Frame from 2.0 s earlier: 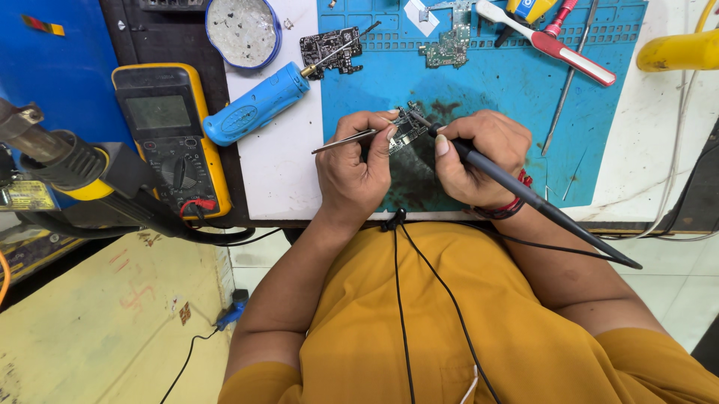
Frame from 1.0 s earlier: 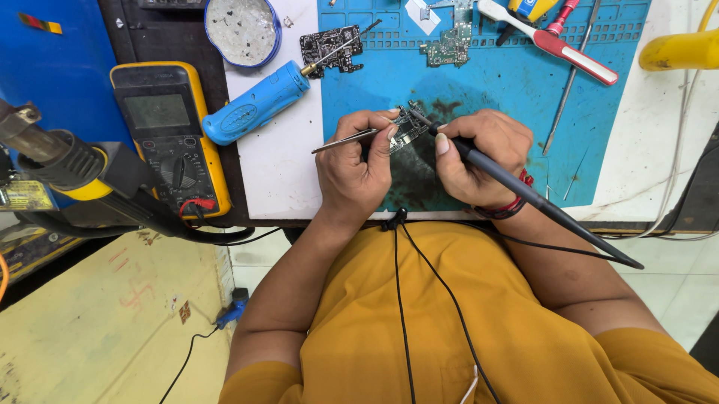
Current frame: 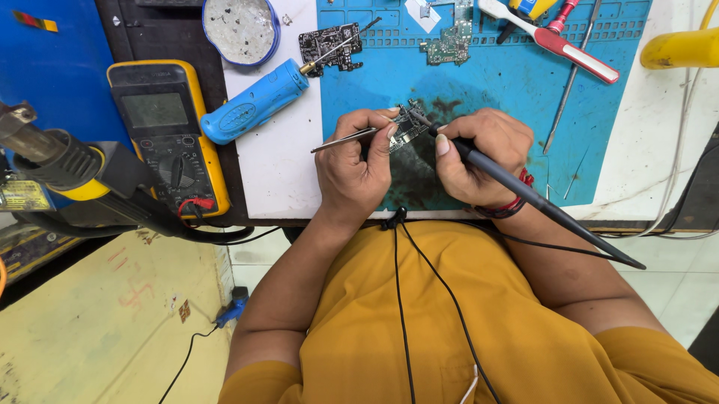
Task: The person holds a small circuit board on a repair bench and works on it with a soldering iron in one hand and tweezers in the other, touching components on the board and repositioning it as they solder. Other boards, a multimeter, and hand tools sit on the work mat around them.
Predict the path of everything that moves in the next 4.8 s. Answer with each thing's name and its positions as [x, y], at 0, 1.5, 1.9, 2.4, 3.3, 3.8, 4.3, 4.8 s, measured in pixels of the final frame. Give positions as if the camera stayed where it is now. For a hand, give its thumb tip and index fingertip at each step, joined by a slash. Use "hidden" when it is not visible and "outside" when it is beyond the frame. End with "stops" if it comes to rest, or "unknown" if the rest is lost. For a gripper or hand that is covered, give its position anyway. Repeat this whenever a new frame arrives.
small circuit board with SIM slot: [404, 127] [390, 120] [395, 115] [407, 113] [408, 104] stops
dark grey soldering iron: [494, 169] [436, 146] [432, 148] [438, 141] [500, 175] [493, 183] [492, 183] [464, 180]
metal tweezers: [353, 136] [323, 127] [319, 127] [317, 130] [344, 129] stops
left hand: [390, 124]/[379, 119] [359, 114]/[346, 110] [354, 114]/[341, 110] [349, 116]/[336, 112] [379, 120]/[369, 114] stops
right hand: [441, 134]/[449, 133] [406, 129]/[415, 91] [398, 138]/[413, 99] [401, 141]/[419, 86] [443, 142]/[452, 140] [433, 147]/[442, 146] [431, 149]/[440, 146] [421, 143]/[423, 127]

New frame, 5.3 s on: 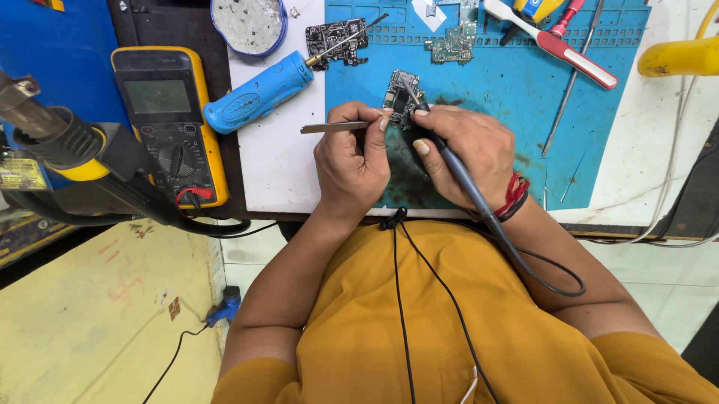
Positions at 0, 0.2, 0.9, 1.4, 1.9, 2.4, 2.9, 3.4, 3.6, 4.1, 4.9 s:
dark grey soldering iron: [458, 171] [479, 166] [492, 181] stops
right hand: [417, 140]/[424, 117] [433, 138]/[441, 120] [439, 142]/[448, 143] stops

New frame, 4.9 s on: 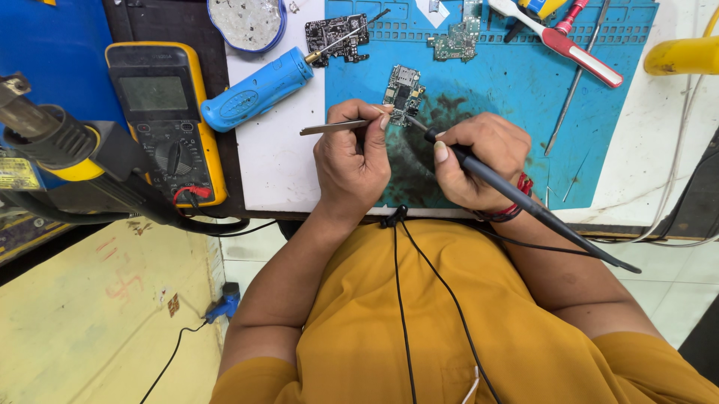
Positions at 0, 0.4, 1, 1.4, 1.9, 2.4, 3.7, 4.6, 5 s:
dark grey soldering iron: [494, 180] [494, 180] [496, 181] [494, 180] [494, 183] [495, 183] [496, 178] [434, 145] [432, 142]
metal tweezers: [347, 125] [347, 125] [348, 125] [348, 125] [348, 124] [348, 124] [348, 123] [338, 122] [326, 117]
left hand: [384, 117]/[372, 110] [384, 117]/[372, 111] [385, 117]/[373, 111] [384, 116]/[372, 111] [385, 115]/[372, 111] [384, 115]/[372, 110] [383, 116]/[371, 110] [366, 118]/[357, 109] [358, 107]/[347, 98]
right hand: [441, 139]/[448, 139] [442, 139]/[449, 139] [441, 140]/[448, 139] [441, 140]/[448, 140] [441, 142]/[448, 141] [443, 142]/[451, 143] [444, 138]/[450, 137] [404, 132]/[420, 85] [404, 125]/[416, 78]

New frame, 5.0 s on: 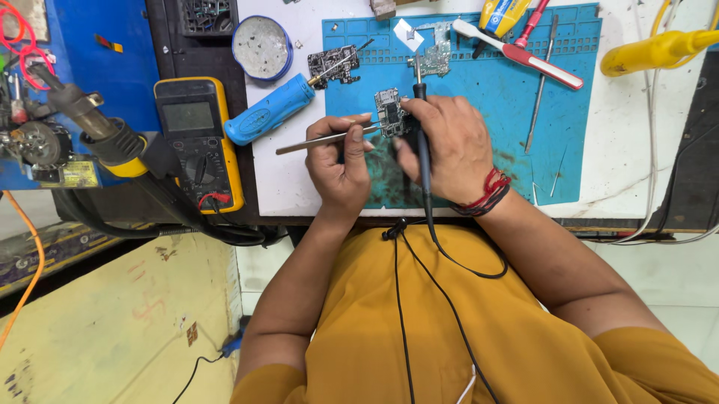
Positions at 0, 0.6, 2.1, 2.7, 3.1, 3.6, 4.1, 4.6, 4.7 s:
small circuit board with SIM slot: [390, 112] [392, 112] [397, 142] [399, 140] [399, 140] [398, 137] [396, 144] stops
dark grey soldering iron: [425, 155] [419, 149] [496, 180] [492, 176] [489, 177] [464, 175] [448, 173] [483, 175] [491, 176]
metal tweezers: [329, 139] [325, 170] [351, 144] [358, 142] [359, 140] [346, 146] [347, 146] [344, 142] [346, 140]
left hand: [357, 129]/[347, 122] [350, 155]/[341, 142] [381, 136]/[372, 132] [388, 135]/[380, 131] [387, 133]/[380, 130] [379, 135]/[371, 130] stops
right hand: [399, 143]/[405, 100] [389, 143]/[408, 97] [444, 149]/[450, 149] [442, 146]/[446, 145] [439, 146]/[444, 144] [428, 141]/[427, 127] [417, 142]/[416, 120] [427, 149]/[441, 131] [437, 146]/[444, 141]

